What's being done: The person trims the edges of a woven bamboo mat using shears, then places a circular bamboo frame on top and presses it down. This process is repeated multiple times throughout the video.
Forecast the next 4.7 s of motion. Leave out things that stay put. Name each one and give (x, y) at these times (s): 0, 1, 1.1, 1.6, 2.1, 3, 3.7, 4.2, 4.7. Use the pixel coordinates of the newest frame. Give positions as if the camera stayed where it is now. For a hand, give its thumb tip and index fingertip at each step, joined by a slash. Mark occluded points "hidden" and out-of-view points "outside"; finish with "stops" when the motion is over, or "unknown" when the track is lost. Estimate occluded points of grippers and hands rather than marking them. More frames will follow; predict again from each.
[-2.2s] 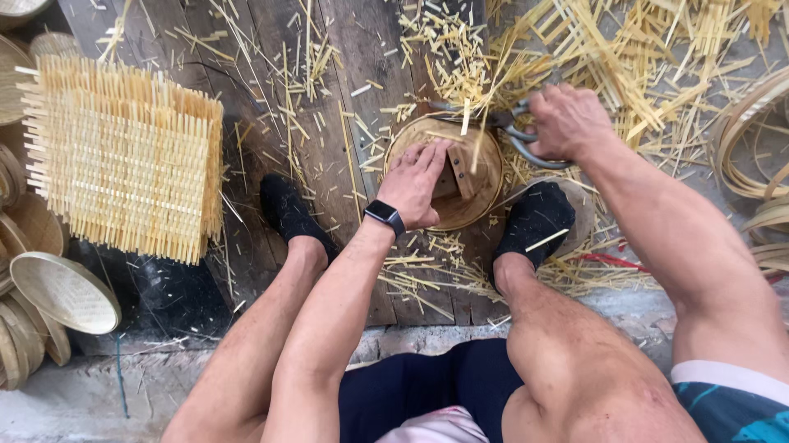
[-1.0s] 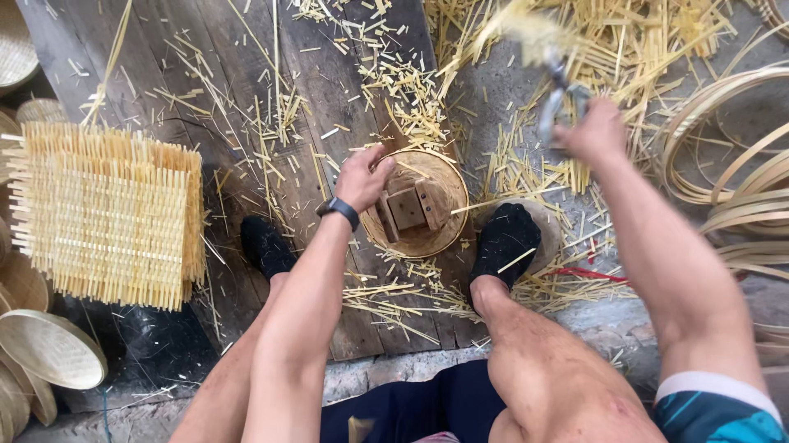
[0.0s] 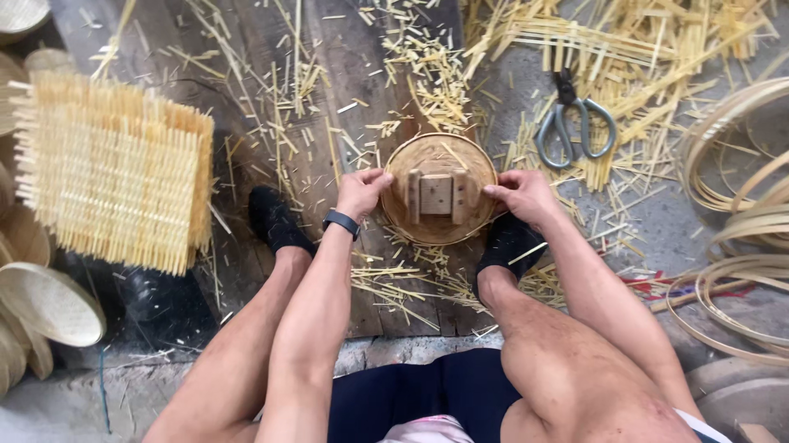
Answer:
round wooden mold with handle: (438, 191) (429, 171) (427, 172) (441, 196) (429, 200) (510, 184) (425, 187) (408, 176) (409, 171)
round woven bamboo tray: (439, 188) (436, 165) (434, 166) (439, 160) (429, 166) (404, 191) hidden hidden hidden
woven bamboo mat: (108, 178) (108, 178) (108, 178) (108, 178) (108, 178) (108, 178) (108, 178) (107, 179) (179, 121)
left hand: (391, 176)/(385, 170) (412, 216)/(413, 214) (407, 214)/(407, 210) (403, 189)/(394, 162) (398, 171)/(403, 165) (360, 223)/(364, 231) (377, 172)/(383, 170) (208, 204)/(168, 201) (235, 167)/(233, 152)
right hand: (487, 189)/(490, 186) (466, 195)/(463, 200) (462, 197)/(464, 205) (434, 230)/(478, 157) (417, 233)/(460, 165) (523, 210)/(563, 159) (489, 168)/(457, 169) (475, 185)/(468, 191) (500, 164)/(480, 166)

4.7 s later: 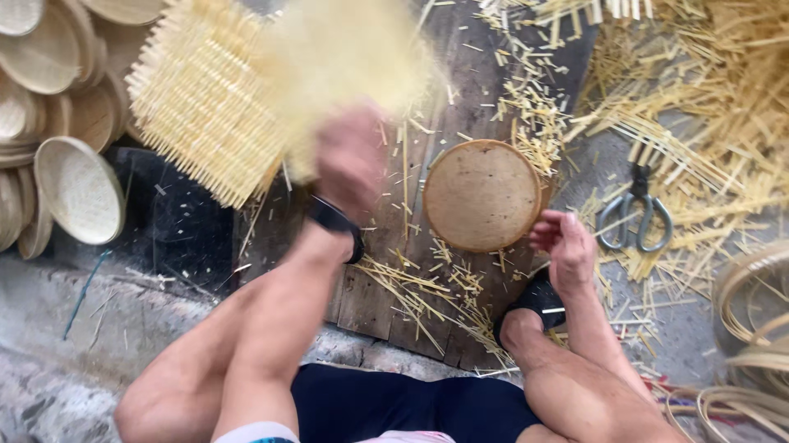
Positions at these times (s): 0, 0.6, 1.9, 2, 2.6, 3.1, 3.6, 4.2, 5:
woven bamboo mat: (345, 68) (487, 192) (502, 181) stops
bamboo hoop: hidden hidden hidden hidden outside outside outside (555, 243) (527, 231)
left hand: (367, 125)/(374, 112) (428, 191)/(415, 179) (382, 148)/(363, 138) (377, 146)/(358, 136) (368, 146)/(354, 139) (359, 139)/(334, 126) (405, 124)/(374, 101) (481, 114)/(512, 117) (463, 147)/(472, 171)
right hand: (570, 217)/(547, 214) (537, 219)/(549, 217) outside outside outside outside outside (614, 307)/(637, 271) (651, 124)/(636, 165)

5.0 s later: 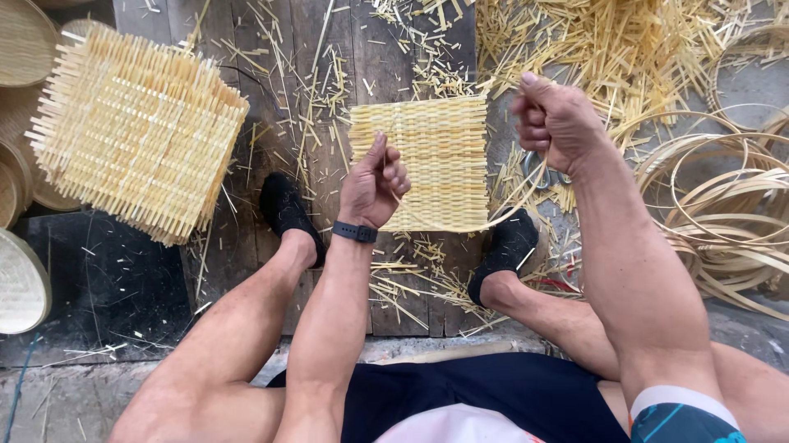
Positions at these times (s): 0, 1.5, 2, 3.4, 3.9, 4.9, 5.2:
woven bamboo mat: (422, 164) (422, 164) (422, 164) (441, 149) (428, 175) (409, 176) (414, 189)
bamboo hoop: (456, 197) (420, 166) (421, 165) (435, 155) (429, 176) (409, 179) (416, 179)
left hand: (377, 136)/(392, 156) (366, 177)/(362, 165) (367, 177)/(363, 167) (409, 113)/(409, 113) (418, 119)/(413, 128) (358, 161)/(359, 162) (366, 170)/(368, 174)
right hand: (525, 75)/(525, 112) (470, 153)/(478, 146) (470, 153)/(475, 143) (395, 208)/(396, 172) (439, 113)/(449, 136) (358, 136)/(384, 145) (379, 112)/(389, 120)

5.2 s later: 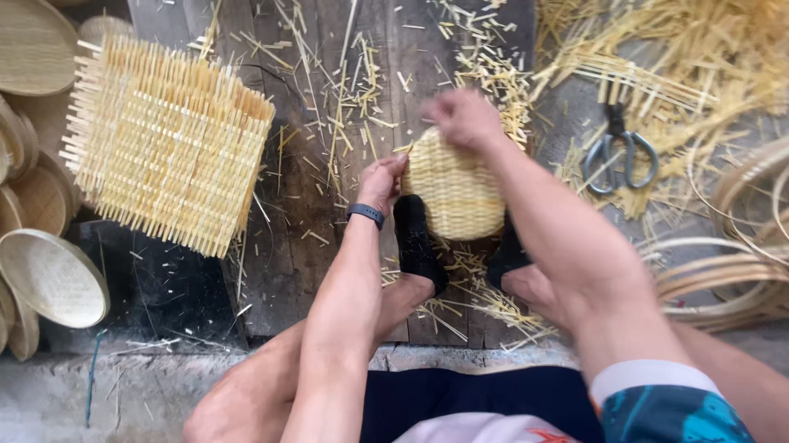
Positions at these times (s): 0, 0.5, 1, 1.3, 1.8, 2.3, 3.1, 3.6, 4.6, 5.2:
metal shears: (619, 150) (619, 150) (619, 150) (619, 150) (631, 136) (610, 162) (568, 158) (558, 152) (552, 149) (559, 153)
round wooden mold with handle: hidden (483, 138) (484, 178) (477, 167) (493, 166) (489, 155) (486, 156) (495, 164) stops
woven bamboo mat: (456, 185) (502, 141) (487, 175) (483, 164) (492, 165) (488, 152) (486, 154) (493, 164) (500, 167) (500, 164)
bamboo hoop: (459, 172) (473, 175) (489, 178) (484, 165) (495, 168) (489, 153) (487, 155) (494, 164) stops
left hand: (405, 159)/(407, 162) (509, 166)/(519, 122) (414, 210)/(413, 194) (383, 182)/(373, 168) (512, 182)/(454, 144) (517, 165)/(446, 134) (516, 170)/(451, 130) (512, 189)/(475, 123) (504, 205)/(497, 128) (520, 191)/(476, 126)
right hand: (419, 103)/(429, 108) (742, 145)/(749, 146) (461, 218)/(469, 148) (474, 193)/(466, 137) (584, 131)/(599, 125) (602, 191)/(611, 184) (572, 164)/(603, 162) (561, 158)/(593, 149) (567, 156)/(595, 158) (584, 156)/(604, 153)

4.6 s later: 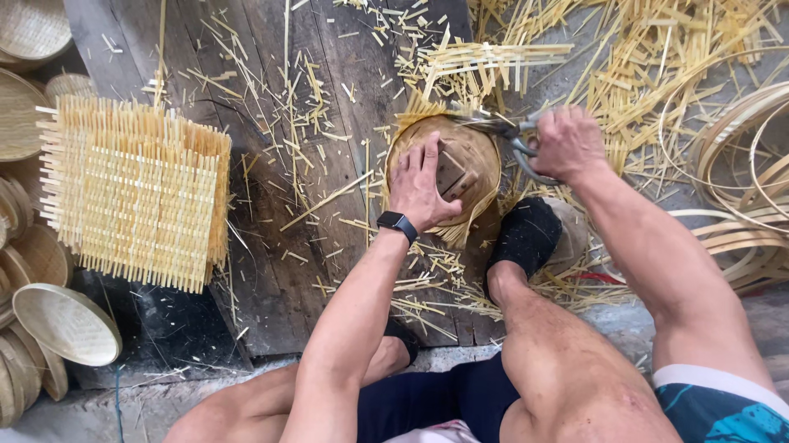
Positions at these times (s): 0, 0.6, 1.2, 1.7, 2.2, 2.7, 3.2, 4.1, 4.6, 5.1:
metal shears: (513, 133) (520, 137) (509, 133) (511, 136) (501, 139) (501, 136) (500, 134) (509, 139) (532, 140) (521, 146)
left hand: (456, 206)/(433, 131) (467, 191)/(407, 134) (454, 206)/(433, 134) (451, 213)/(448, 138) (476, 192)/(439, 146) (461, 190)/(396, 146) (451, 212)/(431, 136) (449, 199)/(415, 137) (438, 211)/(438, 141) (421, 215)/(459, 157)
right hand: (527, 141)/(558, 138) (543, 139)/(565, 133) (529, 136)/(554, 131) (536, 130)/(554, 132) (518, 156)/(548, 133) (516, 146)/(539, 130) (526, 133)/(543, 121) (520, 138)/(545, 130) (533, 137)/(558, 135) (527, 143)/(548, 143)

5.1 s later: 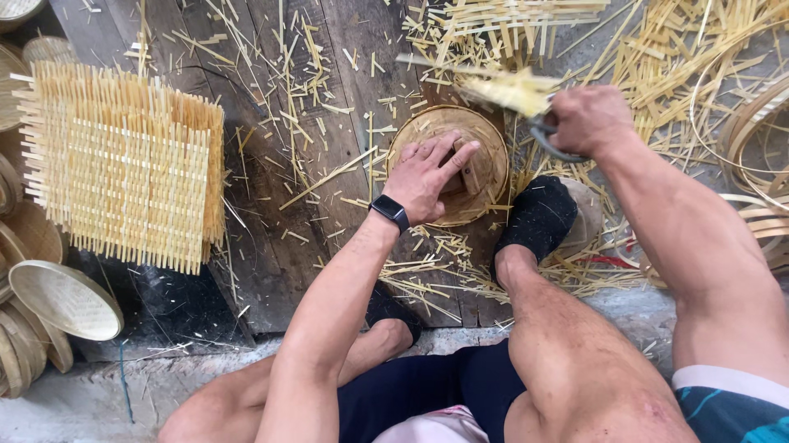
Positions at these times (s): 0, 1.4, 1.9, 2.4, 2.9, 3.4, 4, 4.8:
metal shears: (545, 128) (616, 97) stops
round wooden mold with handle: (451, 165) (465, 180) (468, 178) (454, 144) (485, 155) (480, 135) (574, 162) (440, 159)
woven bamboo mat: (449, 165) (466, 177) (469, 175) (456, 143) (473, 142) (474, 113) (413, 169) hidden
bamboo hoop: (449, 165) (466, 177) (469, 175) (456, 143) (473, 142) (474, 113) (413, 169) hidden
left hand: (432, 201)/(477, 141) (408, 147)/(400, 157) (418, 180)/(411, 177) (443, 199)/(445, 204) (427, 202)/(422, 167) (433, 131)/(435, 113) (373, 190)/(377, 198) (321, 152)/(304, 140)
right hand: (550, 124)/(573, 124) (519, 162)/(526, 158) (523, 161)/(525, 162) (501, 173)/(501, 177) (492, 173)/(513, 134) (477, 155)/(502, 121) (606, 177)/(574, 150) (488, 166)/(482, 158)

